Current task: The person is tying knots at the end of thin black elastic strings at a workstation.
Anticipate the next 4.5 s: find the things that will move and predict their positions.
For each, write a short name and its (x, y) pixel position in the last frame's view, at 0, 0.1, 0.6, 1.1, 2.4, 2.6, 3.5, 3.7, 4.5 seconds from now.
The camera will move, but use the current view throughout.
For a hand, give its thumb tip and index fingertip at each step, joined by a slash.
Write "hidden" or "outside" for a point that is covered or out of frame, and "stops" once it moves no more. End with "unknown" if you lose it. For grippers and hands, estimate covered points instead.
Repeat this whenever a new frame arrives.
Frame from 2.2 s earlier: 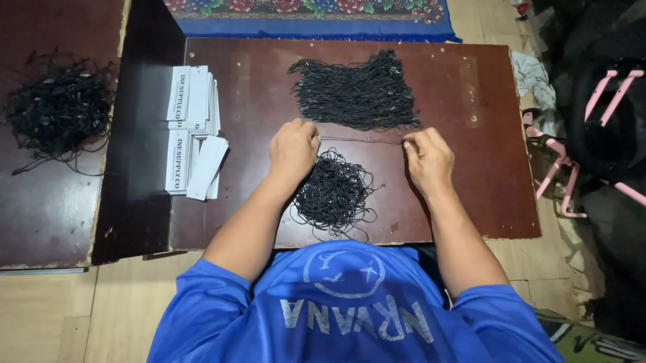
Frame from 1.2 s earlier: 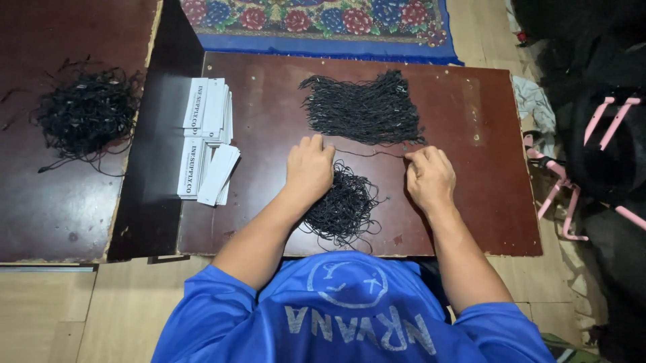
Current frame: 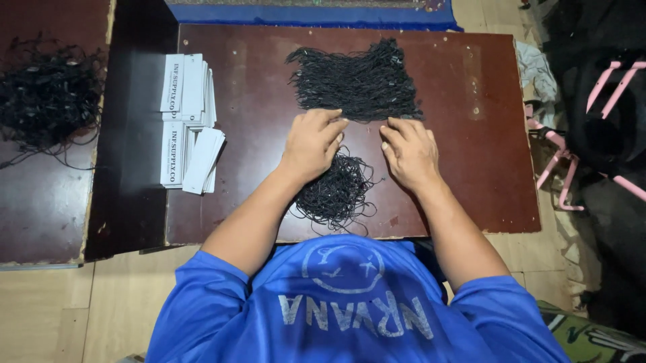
left hand: (341, 135)/(345, 125) (341, 149)/(345, 142) (339, 127)/(347, 121) (325, 127)/(331, 120) (346, 150)/(351, 141) (345, 147)/(351, 141) (343, 151)/(355, 142) (352, 158)/(356, 151) (350, 160)/(358, 159)
right hand: (385, 144)/(383, 131) (386, 150)/(384, 137) (375, 169)/(373, 160) (367, 158)/(365, 157) (360, 156)/(366, 155) (353, 165)/(366, 161) (361, 162)/(362, 156) stops

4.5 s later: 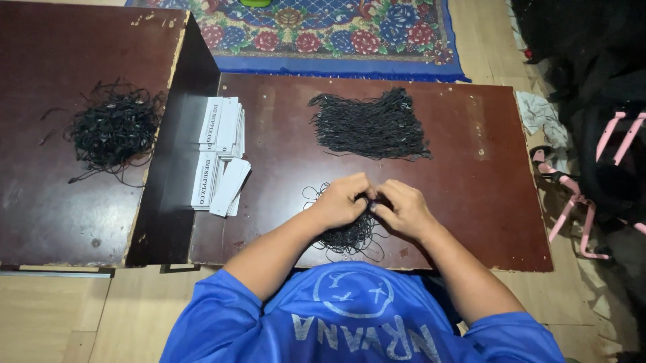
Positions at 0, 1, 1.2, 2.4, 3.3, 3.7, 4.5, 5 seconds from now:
left hand: (364, 200)/(372, 199) (363, 210)/(362, 194) (361, 201)/(360, 192) (374, 200)/(371, 198) (370, 197)/(368, 193) (374, 199)/(375, 192) (362, 191)/(365, 190) (376, 205)/(376, 193)
right hand: (374, 204)/(375, 195) (376, 201)/(380, 194) (365, 219)/(372, 208) (376, 198)/(379, 190) (390, 190)/(391, 183) (374, 201)/(378, 198) (383, 194)/(387, 193) (382, 194)/(379, 192)

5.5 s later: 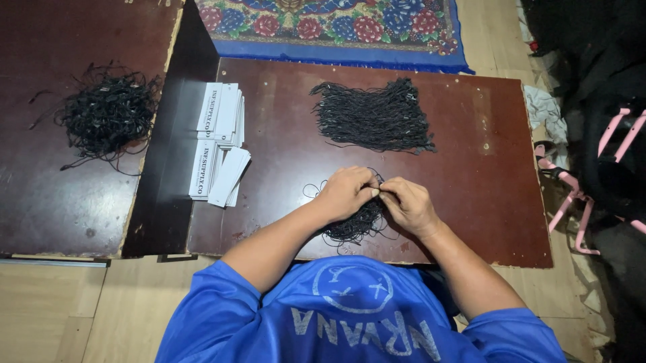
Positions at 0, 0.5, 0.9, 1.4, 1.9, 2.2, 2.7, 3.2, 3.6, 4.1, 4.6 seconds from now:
thin black elastic string: hidden hidden hidden hidden hidden (393, 185) (389, 160) (376, 153) (370, 158) stops
left hand: (377, 193)/(374, 189) (378, 188)/(373, 187) (377, 184)/(373, 187) (377, 190)/(375, 193) (385, 201)/(389, 177) (382, 200)/(380, 199) (357, 162)/(361, 167) (332, 152)/(324, 153) (324, 158)/(320, 155) (322, 155)/(324, 153) (324, 154)/(325, 161)
right hand: (381, 191)/(380, 189) (382, 193)/(381, 194) (378, 194)/(381, 192) (379, 193)/(382, 194) (389, 185)/(385, 185) (407, 176)/(404, 173) (424, 162)/(422, 159) (424, 161)/(426, 159) (415, 165)/(417, 163) (432, 166)/(423, 163) (431, 171)/(422, 170)

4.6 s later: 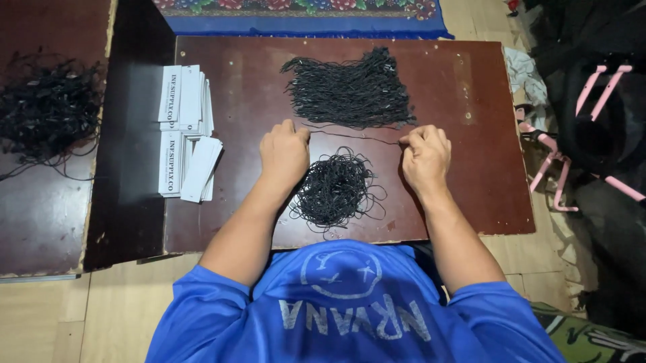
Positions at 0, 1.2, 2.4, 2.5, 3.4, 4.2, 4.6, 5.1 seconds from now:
thin black elastic string: hidden hidden hidden (366, 161) (363, 133) (375, 137) (354, 132) (354, 143)
left hand: (301, 137)/(302, 144) (311, 138)/(310, 141) (368, 184)/(370, 135) (366, 185)/(373, 146) (315, 137)/(312, 134) (332, 143)/(334, 143) (309, 137)/(303, 137) (302, 134)/(304, 135)
right hand: (414, 146)/(404, 145) (411, 142)/(413, 134) (368, 164)/(366, 168) (376, 160)/(371, 159) (420, 133)/(418, 131) (422, 132)/(421, 134) (403, 140)/(405, 140) (410, 141)/(403, 142)

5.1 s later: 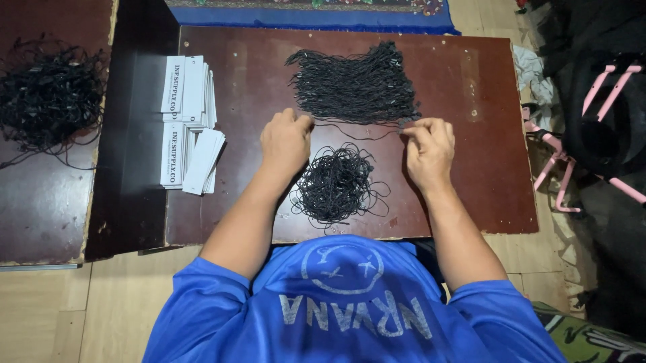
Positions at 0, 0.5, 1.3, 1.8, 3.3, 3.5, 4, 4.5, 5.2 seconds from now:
thin black elastic string: (357, 137) (356, 139) (361, 124) hidden hidden hidden hidden hidden hidden
thin black elastic string: hidden hidden hidden hidden (392, 140) (379, 131) (371, 163) (362, 129) (358, 130)
left hand: (305, 127)/(308, 128) (310, 127)/(310, 134) (320, 133)/(319, 121) (340, 141)/(338, 136) (343, 163)/(347, 166) (326, 139)/(329, 139) (370, 172)/(373, 138) (316, 127)/(312, 128) (301, 135)/(303, 131)
right hand: (415, 136)/(407, 137) (409, 142)/(400, 137) (407, 139)/(403, 124) (386, 151)/(381, 149) (445, 125)/(439, 129) (441, 124)/(437, 128) (376, 156)/(378, 163) (411, 133)/(413, 133) (421, 135)/(413, 135)

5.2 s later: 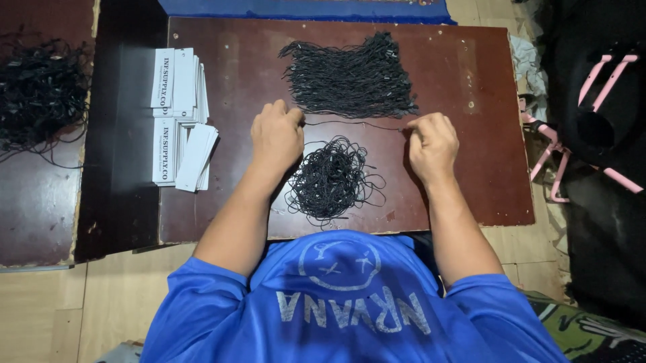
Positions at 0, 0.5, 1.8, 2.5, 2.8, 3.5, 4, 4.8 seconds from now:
thin black elastic string: hidden hidden hidden (377, 130) (359, 125) (343, 134) (346, 132) (351, 129)
thin black elastic string: hidden hidden hidden hidden hidden hidden (361, 152) (354, 120)
left hand: (296, 129)/(298, 125) (301, 127)/(304, 126) (364, 164)/(361, 134) (335, 133)/(342, 139) (313, 124)/(311, 126) (311, 130)/(306, 132) (354, 151)/(357, 153) (299, 126)/(299, 121)
right hand: (418, 127)/(410, 128) (408, 132)/(403, 126) (393, 138)/(389, 133) (419, 123)/(418, 122) (404, 129)/(405, 127) (384, 139)/(376, 131) (364, 150)/(371, 153) (416, 131)/(406, 125)

